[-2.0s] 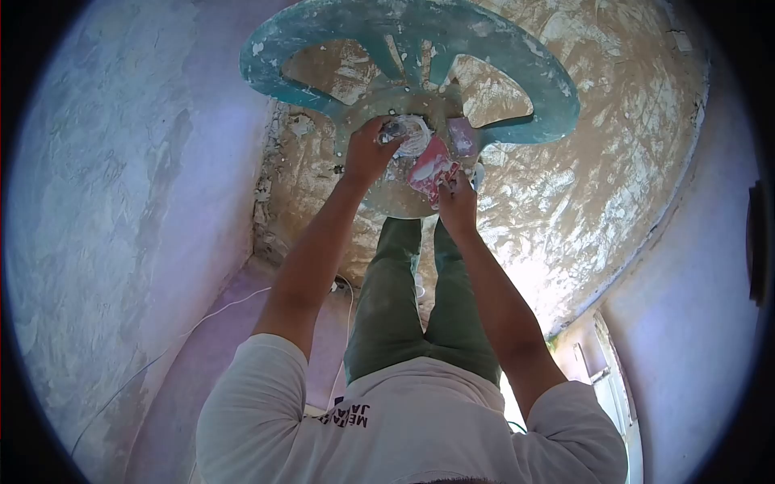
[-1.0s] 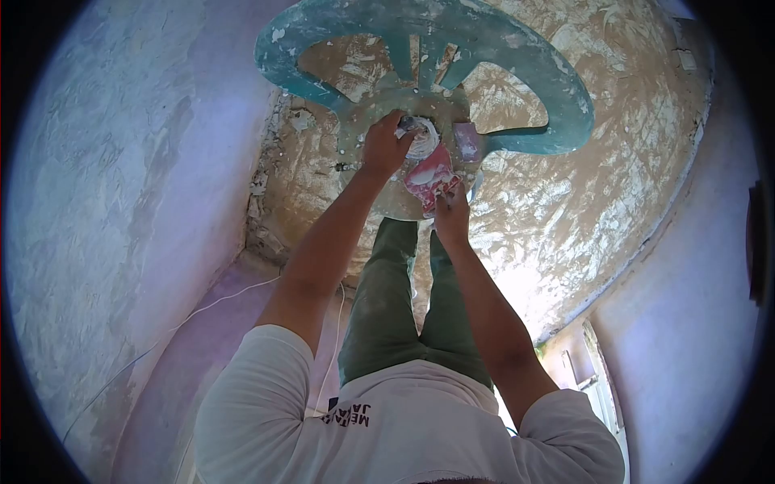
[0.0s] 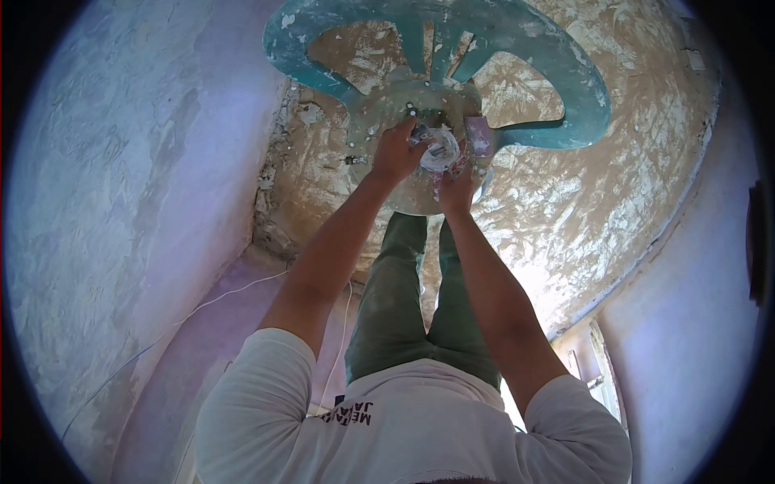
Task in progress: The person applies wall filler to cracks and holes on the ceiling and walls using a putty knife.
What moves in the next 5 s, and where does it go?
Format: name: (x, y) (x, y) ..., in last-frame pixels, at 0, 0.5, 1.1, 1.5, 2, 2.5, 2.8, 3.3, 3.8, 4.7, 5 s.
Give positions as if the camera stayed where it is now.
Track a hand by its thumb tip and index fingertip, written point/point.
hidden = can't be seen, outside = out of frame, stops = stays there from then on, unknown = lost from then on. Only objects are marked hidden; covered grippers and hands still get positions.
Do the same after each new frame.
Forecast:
red plastic scraper: (446, 177) (450, 176) (459, 172) (476, 176) (458, 173) (466, 181) (486, 177) (493, 174) (477, 193) (500, 194) (481, 197)
metal putty knife with dark handle: (421, 133) (413, 128) (404, 138) (382, 149) (391, 160) (372, 157) (375, 144) (386, 160) (391, 153) (368, 186) (375, 157)
left hand: (433, 142)/(419, 126) (422, 137)/(416, 126) (403, 134)/(395, 128) (358, 149)/(356, 140) (353, 169)/(347, 151) (332, 166)/(328, 147) (352, 143)/(348, 129) (342, 163)/(338, 137) (354, 173)/(346, 154) (333, 201)/(308, 214) (359, 170)/(354, 142)
right hand: (448, 173)/(465, 161) (449, 172)/(460, 162) (455, 174)/(465, 163) (494, 187)/(493, 179) (491, 187)/(477, 169) (501, 194)/(487, 173) (513, 191)/(504, 176) (524, 187)/(514, 170) (509, 198)/(499, 196) (518, 199)/(499, 198) (513, 201)/(502, 182)

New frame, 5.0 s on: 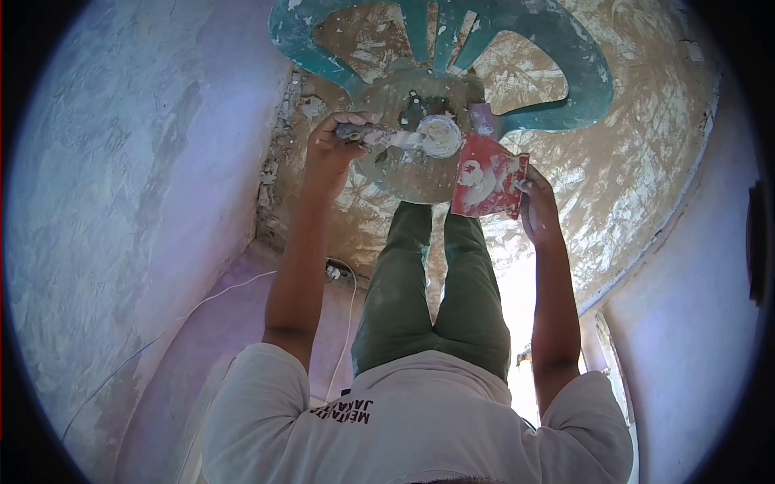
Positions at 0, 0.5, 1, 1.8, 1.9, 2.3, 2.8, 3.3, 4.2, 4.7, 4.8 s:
red plastic scraper: (488, 178) (476, 181) (453, 176) (457, 174) (458, 175) (459, 175) (457, 184) (461, 169) (483, 185) (520, 200) (527, 198)
metal putty knife with dark handle: (381, 137) (417, 125) (432, 125) (428, 132) (424, 128) (418, 125) (385, 129) (381, 139) (373, 142) (411, 134) (415, 135)
left hand: (365, 150)/(360, 122) (417, 133)/(424, 114) (424, 133)/(436, 120) (423, 139)/(434, 125) (420, 136)/(430, 122) (414, 135)/(422, 120) (357, 140)/(349, 121) (350, 154)/(325, 144) (327, 157)/(296, 156) (403, 144)/(404, 124) (411, 142)/(413, 124)
right hand: (520, 181)/(508, 163) (498, 187)/(491, 176) (463, 184)/(472, 172) (469, 181)/(478, 172) (470, 181)/(478, 173) (472, 181)/(480, 173) (480, 184)/(472, 183) (492, 166)/(477, 162) (516, 183)/(488, 169) (554, 203)/(529, 182) (563, 206)/(539, 183)

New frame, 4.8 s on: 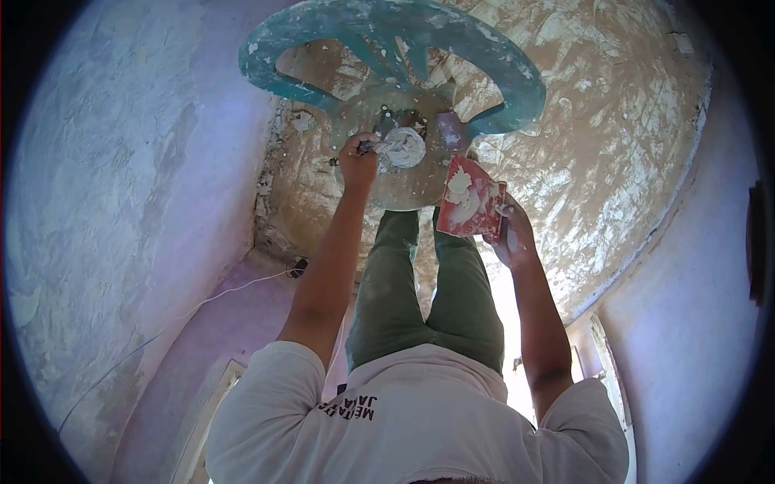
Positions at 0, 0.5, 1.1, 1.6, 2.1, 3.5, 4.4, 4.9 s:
red plastic scraper: (471, 200) (508, 228) (258, 391) (228, 427) (211, 418) (161, 264) (165, 267) (166, 256)
metal putty knife with dark handle: (377, 148) (363, 162) hidden hidden hidden hidden hidden hidden
left hand: (374, 155)/(374, 138) (374, 175)/(354, 154) (302, 326)/(293, 319) (286, 386)/(283, 381) (231, 418)/(230, 413) (187, 368)/(186, 364) (207, 364)/(207, 359) (208, 354)/(211, 349)
right hand: (505, 205)/(486, 185) (548, 258)/(541, 224) (289, 441)/(251, 375) (229, 435)/(218, 420) (212, 421)/(208, 413) (160, 270)/(161, 264) (168, 267)/(167, 268) (170, 258)/(167, 256)

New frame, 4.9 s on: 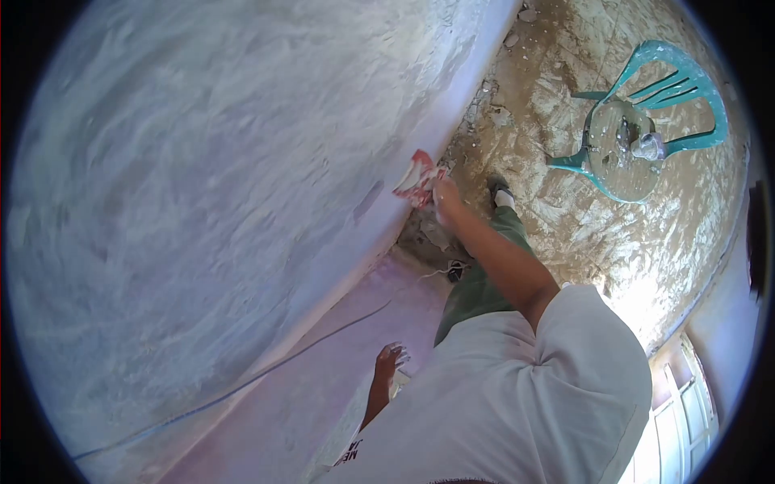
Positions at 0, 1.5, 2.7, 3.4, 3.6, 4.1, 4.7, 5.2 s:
red plastic scraper: (419, 179) (432, 106) (416, 146) (404, 170) (420, 188) (416, 191) (427, 179) (431, 175)
left hand: (399, 350)/(401, 344) (423, 306)/(426, 305) (429, 311)/(431, 307) (428, 334)/(430, 330) (418, 343)/(419, 338) (415, 355)/(416, 350) (410, 346)/(412, 343) (413, 334)/(416, 329)
right hand: (429, 182)/(422, 179) (431, 123)/(434, 108) (425, 162)/(419, 154) (415, 183)/(407, 182) (420, 193)/(414, 191) (423, 196)/(416, 196) (430, 184)/(423, 183) (437, 182)/(431, 182)

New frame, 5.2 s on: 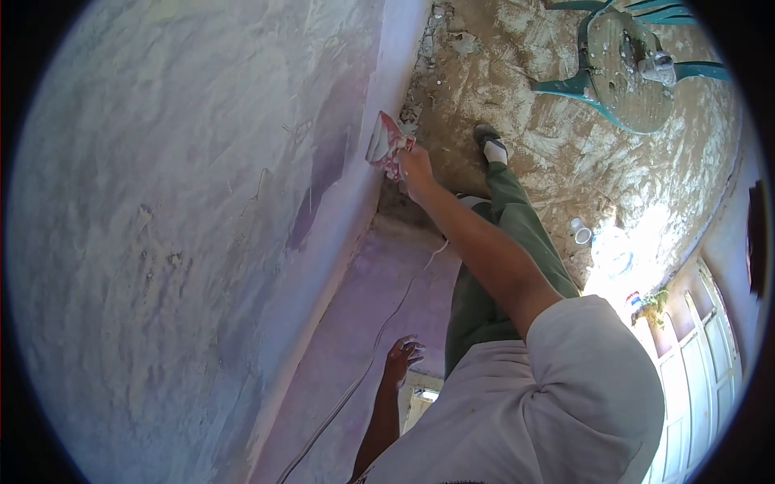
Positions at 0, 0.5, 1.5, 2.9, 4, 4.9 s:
red plastic scraper: (387, 145) (321, 204) (379, 87) (354, 141) (369, 194) (353, 192)
left hand: (414, 346)/(416, 337) (426, 337)/(429, 330) (430, 331)/(433, 325) (422, 350)/(427, 345) (434, 350)/(439, 346) (443, 354)/(447, 348)
right hand: (398, 152)/(390, 154) (338, 229)/(327, 207) (383, 101)/(379, 101) (358, 156)/(355, 156) (376, 199)/(367, 195) (358, 200)/(353, 202)

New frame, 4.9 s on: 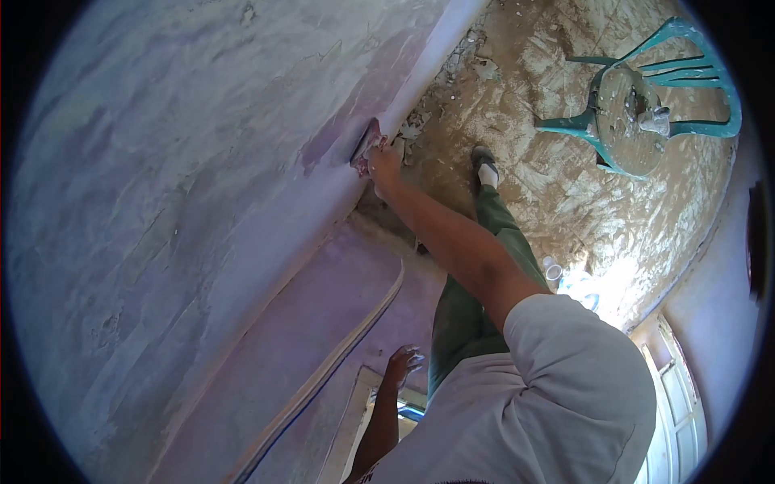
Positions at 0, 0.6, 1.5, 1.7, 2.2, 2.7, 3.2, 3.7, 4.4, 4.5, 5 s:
red plastic scraper: (368, 146) (432, 74) (325, 205) (320, 183) (347, 183) (269, 247) (322, 209) (331, 208) (278, 265) (239, 269) (246, 255)
white and blue electrical cable: (333, 361) (333, 361) (333, 361) (333, 361) (333, 361) (333, 361) (158, 471) outside (130, 443) (123, 443) (103, 407)
left hand: (413, 352)/(417, 347) (410, 345)/(414, 340) (411, 347)/(415, 342) (405, 352)/(409, 346) (400, 365)/(405, 359) (377, 358)/(376, 349) outside outside outside outside outside
right hand: (370, 156)/(365, 156) (440, 88)/(435, 85) (339, 226)/(328, 209) (315, 199)/(308, 192) (353, 188)/(346, 181) (281, 254)/(269, 258) (318, 217)/(309, 207) (333, 216)/(326, 209) (280, 275)/(270, 266) (236, 279)/(226, 268) (244, 265)/(239, 261)

